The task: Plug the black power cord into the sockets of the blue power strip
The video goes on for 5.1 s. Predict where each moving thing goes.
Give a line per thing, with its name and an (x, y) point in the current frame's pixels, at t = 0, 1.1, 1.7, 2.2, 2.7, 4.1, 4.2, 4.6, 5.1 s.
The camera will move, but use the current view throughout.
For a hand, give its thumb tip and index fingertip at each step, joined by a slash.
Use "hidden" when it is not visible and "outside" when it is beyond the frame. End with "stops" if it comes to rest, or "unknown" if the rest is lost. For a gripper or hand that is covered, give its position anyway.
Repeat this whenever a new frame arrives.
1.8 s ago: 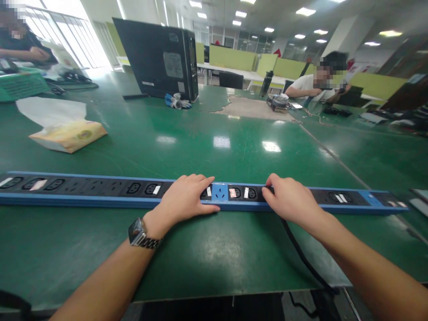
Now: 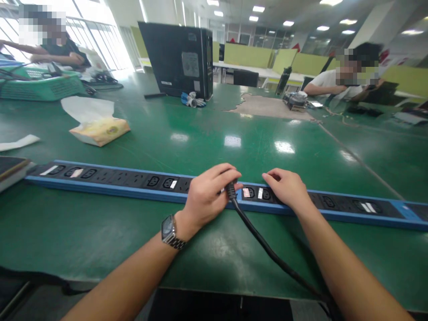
black power cord with plug: (262, 242) (201, 265) (204, 252) (255, 249) (249, 256) (306, 242) (307, 244) (326, 252) (390, 259)
left hand: (272, 185)/(277, 176) (225, 194)/(233, 178) (227, 180)/(230, 164) (274, 189)/(279, 178) (266, 197)/(283, 184) (323, 203)/(335, 191) (322, 206)/(326, 182) (317, 211)/(308, 183) (318, 209)/(308, 183)
right hand: (300, 174)/(301, 179) (302, 174)/(301, 181) (300, 174)/(300, 181) (301, 174)/(300, 181) (301, 173)/(302, 181) (352, 174)/(350, 184) (355, 175)/(352, 185) (341, 187)/(338, 181) (391, 196)/(392, 196)

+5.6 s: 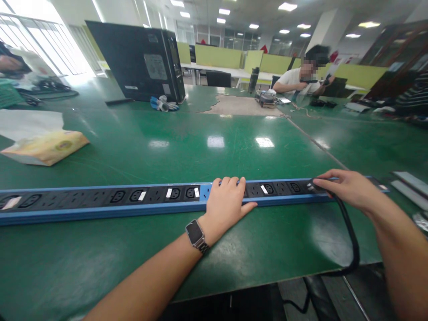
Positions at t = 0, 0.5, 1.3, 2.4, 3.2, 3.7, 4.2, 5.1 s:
black power cord with plug: (354, 236) (350, 244) outside (353, 236) (347, 244) (394, 236) (387, 239) (358, 239)
right hand: (349, 181)/(353, 182) (345, 182)/(349, 183) outside/(419, 132) (350, 178)/(354, 181) (352, 182)/(354, 183) (389, 180)/(389, 180) (383, 182)/(383, 181) (348, 179)/(350, 182)

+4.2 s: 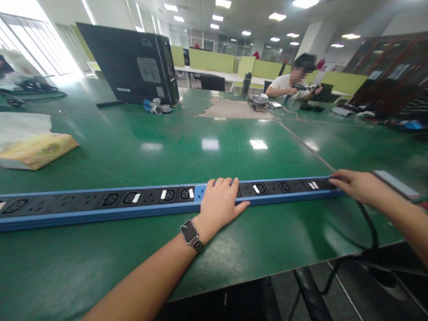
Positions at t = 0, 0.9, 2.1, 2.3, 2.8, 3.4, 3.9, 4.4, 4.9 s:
black power cord with plug: (374, 234) (347, 234) (294, 233) (283, 241) (275, 233) (285, 220) (217, 255) (219, 258) (220, 254)
right hand: (368, 181)/(369, 180) (337, 178)/(339, 181) (286, 178)/(290, 182) (285, 181)/(288, 184) (303, 163)/(301, 174) (302, 171)/(306, 182) stops

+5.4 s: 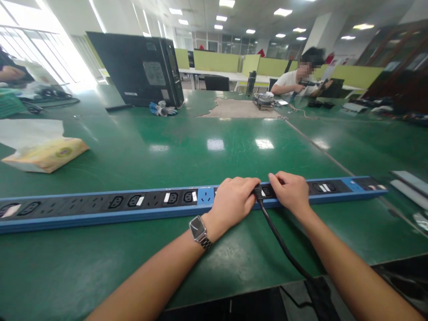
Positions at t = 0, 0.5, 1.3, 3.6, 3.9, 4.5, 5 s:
black power cord with plug: (280, 243) (280, 245) (334, 234) (389, 232) (390, 235) (389, 238) (387, 241)
left hand: (290, 196)/(297, 184) (291, 198)/(298, 187) (290, 208)/(282, 183) stops
right hand: (307, 175)/(312, 186) (307, 175)/(312, 186) (331, 172)/(333, 167) (382, 178)/(386, 178) (380, 181)/(381, 179) (377, 179)/(375, 179) (376, 180)/(382, 181)

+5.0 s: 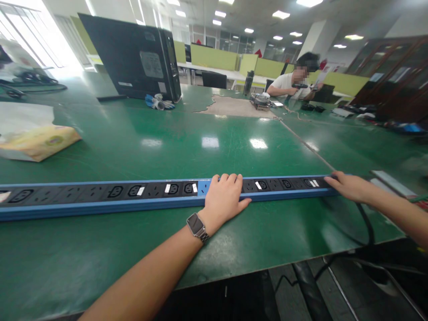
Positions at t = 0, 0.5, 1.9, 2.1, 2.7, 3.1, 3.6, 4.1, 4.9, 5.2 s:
black power cord with plug: (370, 230) (387, 218) (340, 227) (318, 226) (296, 233) (286, 240) (278, 232) (288, 223) (213, 255) (216, 254)
left hand: (286, 199)/(279, 177) (287, 198)/(279, 177) (287, 199)/(279, 178) (287, 199)/(279, 178) (286, 199)/(279, 179) (286, 199)/(279, 180) (291, 195)/(293, 176) (290, 172)/(295, 160) (241, 186)/(247, 174) (238, 188)/(250, 177)
right hand: (363, 176)/(368, 177) (381, 158)/(388, 165) (339, 165)/(347, 172) (311, 168)/(320, 177) (289, 171)/(296, 176) (283, 176)/(291, 179) (301, 166)/(303, 173) (303, 168)/(304, 174) stops

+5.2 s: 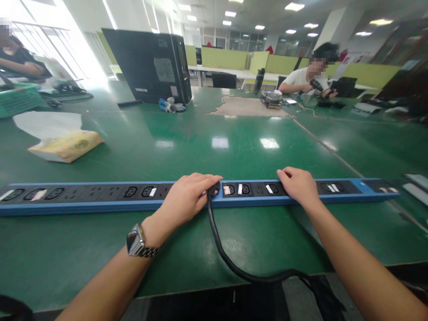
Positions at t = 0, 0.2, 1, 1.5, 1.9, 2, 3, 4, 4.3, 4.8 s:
black power cord with plug: (225, 257) (225, 259) (222, 236) (175, 275) (180, 280) (180, 280) (181, 283) (180, 279) stops
left hand: (247, 191)/(259, 180) (249, 194)/(258, 182) (216, 171)/(210, 154) (198, 193)/(198, 182) (205, 197)/(205, 183) (206, 202)/(205, 183) (202, 206)/(203, 183) (203, 208)/(204, 183) (205, 204)/(204, 183) (200, 200)/(206, 181)

